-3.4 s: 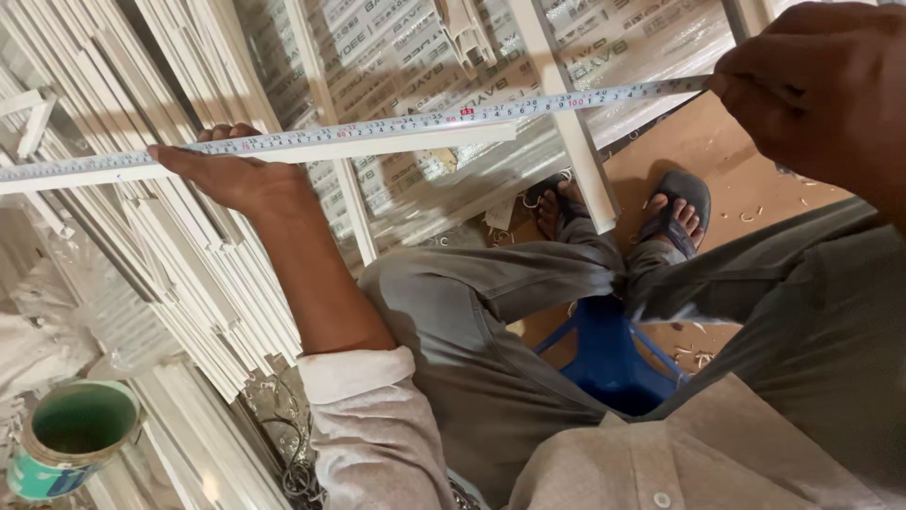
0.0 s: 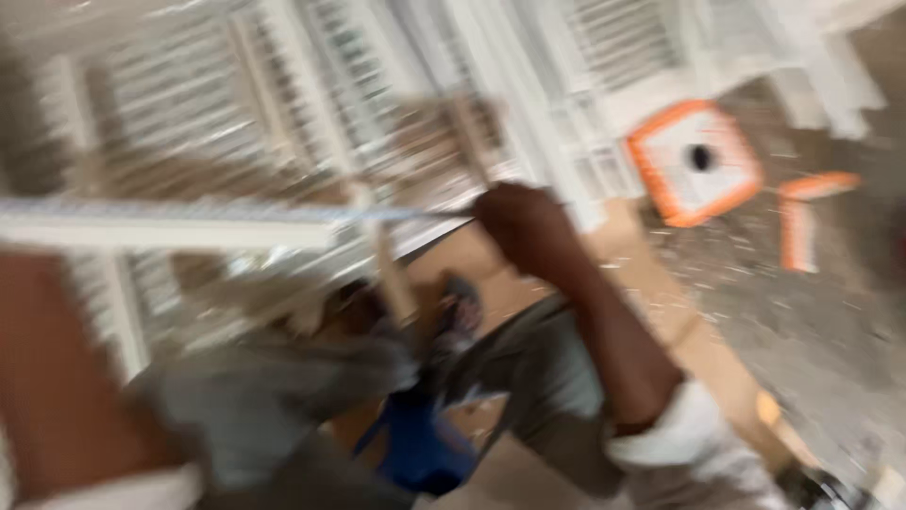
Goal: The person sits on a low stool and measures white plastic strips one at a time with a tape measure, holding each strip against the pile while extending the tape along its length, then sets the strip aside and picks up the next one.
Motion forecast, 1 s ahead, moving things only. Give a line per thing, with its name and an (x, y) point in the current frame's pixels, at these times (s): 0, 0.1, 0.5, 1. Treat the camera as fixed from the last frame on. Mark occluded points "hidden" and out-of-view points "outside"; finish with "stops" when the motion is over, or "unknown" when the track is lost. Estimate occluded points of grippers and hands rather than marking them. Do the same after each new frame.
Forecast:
tape measure: (368, 214) (337, 211) (296, 204) (291, 208)
white plastic strip: hidden (106, 228) (144, 214) (157, 220)

